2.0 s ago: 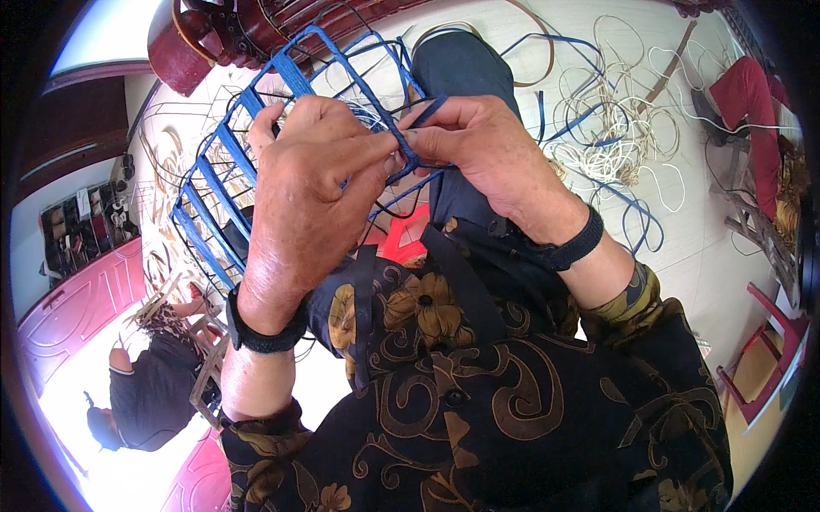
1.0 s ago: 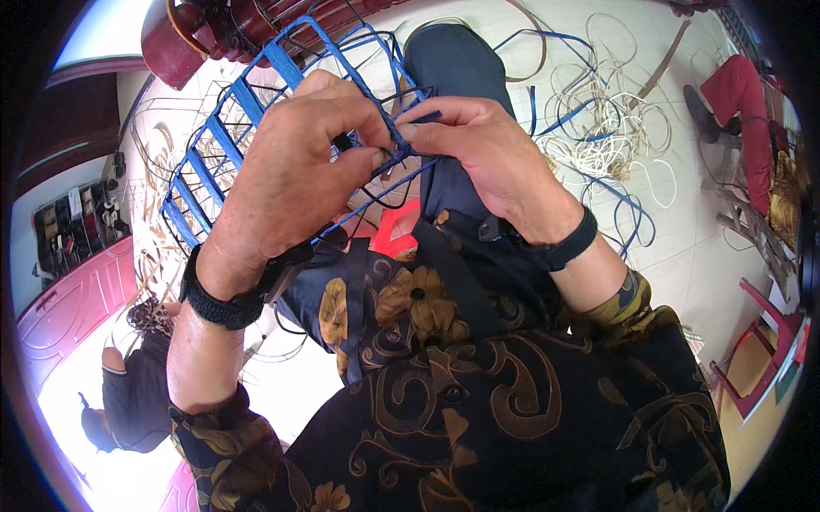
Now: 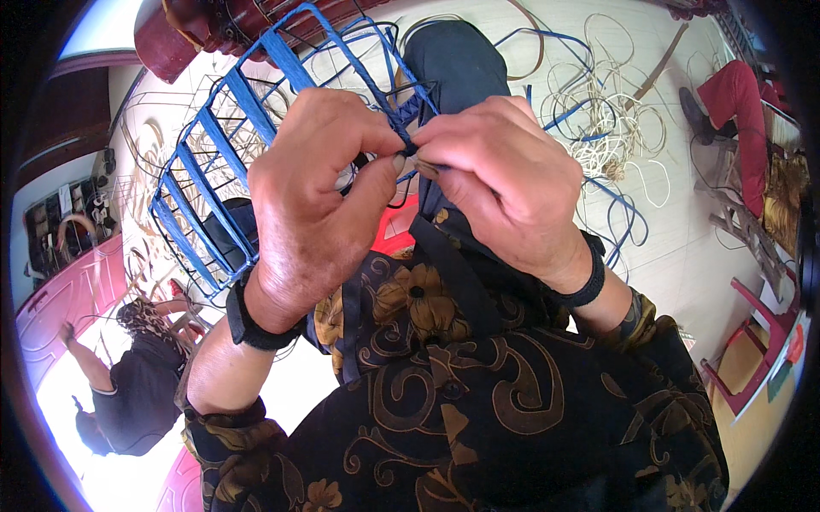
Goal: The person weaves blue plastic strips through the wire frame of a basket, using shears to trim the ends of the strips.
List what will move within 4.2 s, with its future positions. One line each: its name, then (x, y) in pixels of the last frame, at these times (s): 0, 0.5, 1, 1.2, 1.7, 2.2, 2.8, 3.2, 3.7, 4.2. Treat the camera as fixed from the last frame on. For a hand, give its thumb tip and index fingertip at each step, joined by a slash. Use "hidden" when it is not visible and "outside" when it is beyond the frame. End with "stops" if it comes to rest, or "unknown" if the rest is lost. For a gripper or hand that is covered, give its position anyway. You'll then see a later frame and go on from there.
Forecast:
blue-wrapped wire basket frame: (272, 143) (268, 143) (271, 144) (273, 141) (276, 141) (280, 140) (286, 128) (290, 119) (291, 123) (286, 129)
dark blue plastic strip: (413, 150) (406, 150) (405, 151) (406, 149) (401, 147) (405, 154) (405, 155) (397, 156) (393, 162) (404, 156)
left hand: (384, 157)/(384, 145) (382, 159)/(389, 148) (375, 156)/(385, 145) (374, 155)/(384, 144) (374, 157)/(384, 142) (377, 155)/(389, 146) (381, 160)/(383, 149) (375, 164)/(376, 154) (369, 178)/(375, 157) (380, 165)/(382, 152)
right hand: (436, 162)/(438, 154) (427, 151)/(422, 140) (443, 159)/(423, 145) (441, 165)/(417, 156) (433, 162)/(423, 153) (424, 162)/(433, 150) (431, 155)/(425, 145) (421, 166)/(432, 145) (421, 162)/(431, 148) (427, 152)/(425, 145)

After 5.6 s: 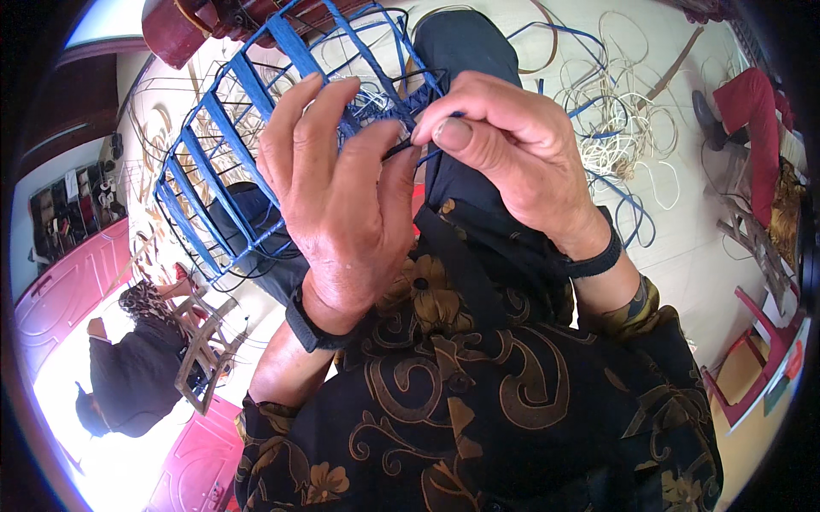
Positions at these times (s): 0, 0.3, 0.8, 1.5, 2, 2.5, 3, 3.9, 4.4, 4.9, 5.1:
blue-wrapped wire basket frame: (284, 128) (276, 138) (273, 136) (282, 134) (273, 148) (269, 151) (277, 138) (268, 161) (262, 165) (269, 156) (270, 153)
dark blue plastic strip: (405, 145) (404, 142) (422, 138) (427, 132) (429, 127) (382, 125) (432, 115) (424, 119) (445, 128) (460, 125) (458, 130)
left hand: (388, 146)/(389, 123) (396, 145)/(391, 126) (404, 148)/(398, 125) (413, 163)/(399, 141) (409, 149)/(398, 141) (405, 142)/(394, 127) (422, 146)/(403, 140) (405, 229)/(408, 222) (393, 215)/(396, 200) (395, 145)/(403, 122) (398, 146)/(408, 128)
right hand: (434, 143)/(429, 135) (442, 136)/(431, 134) (458, 135)/(442, 138) (436, 103)/(447, 133) (464, 77)/(452, 116) (377, 151)/(408, 143) (446, 112)/(451, 134) (423, 142)/(433, 120) (447, 143)/(441, 119) (453, 131)/(448, 125) (453, 131)/(444, 125)

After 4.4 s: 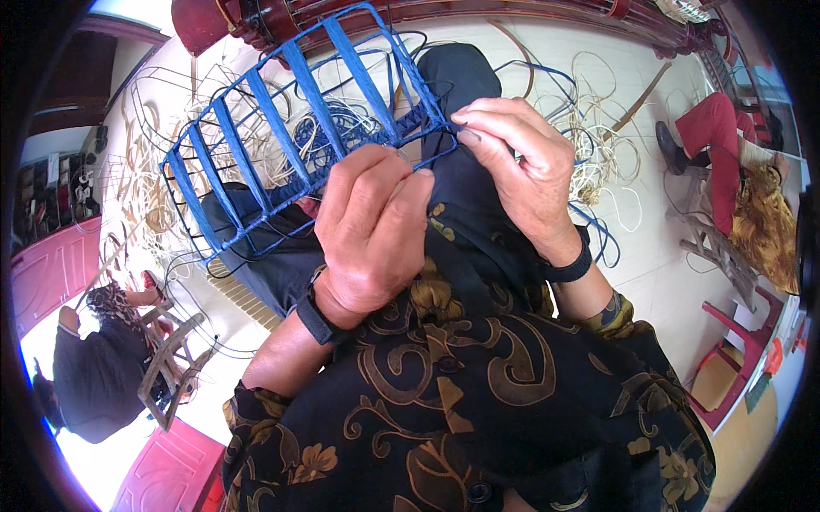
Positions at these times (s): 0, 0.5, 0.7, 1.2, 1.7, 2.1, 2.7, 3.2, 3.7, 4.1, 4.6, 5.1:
blue-wrapped wire basket frame: (301, 134) (311, 127) (311, 124) (306, 125) (306, 122) (313, 129) (307, 133) (308, 138) (354, 114) (393, 103) (375, 103) (350, 93)
dark blue plastic strip: (456, 128) (467, 126) (466, 130) (451, 123) (452, 121) (482, 140) (482, 140) (461, 146) (429, 128) hidden hidden hidden
left hand: (411, 192)/(425, 170) (417, 135)/(431, 114) (419, 137)/(433, 120) (422, 135)/(438, 126) (430, 131)/(444, 111) (372, 170)/(377, 154) (369, 181)/(381, 159) (400, 177)/(401, 155) (400, 132)/(410, 112) (411, 140)/(420, 127) (402, 123)/(412, 108) (390, 133)/(422, 106)
right hand: (460, 136)/(460, 115) (468, 125)/(463, 122) (468, 125)/(460, 122) (467, 101)/(452, 135) (479, 107)/(465, 138) (517, 98)/(490, 107) (439, 118)/(423, 123) (463, 153)/(458, 130) (440, 113)/(438, 132) (456, 103)/(453, 132) (479, 125)/(479, 114) (432, 141)/(434, 110)

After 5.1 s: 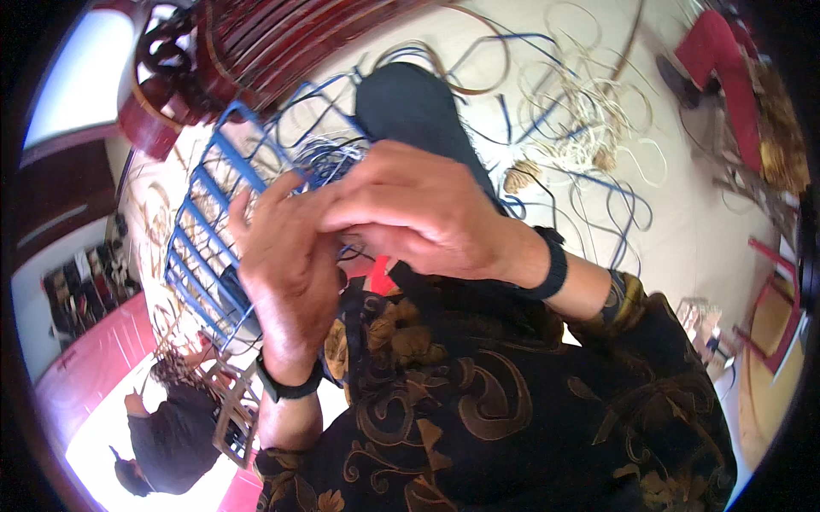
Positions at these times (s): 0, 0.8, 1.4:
blue-wrapped wire basket frame: (263, 215) (242, 243) (249, 242)
left hand: (319, 229)/(335, 194) (360, 221)/(363, 205) (360, 213)/(367, 191)
right hand: (351, 235)/(329, 220) (377, 188)/(397, 210) (373, 195)/(393, 221)

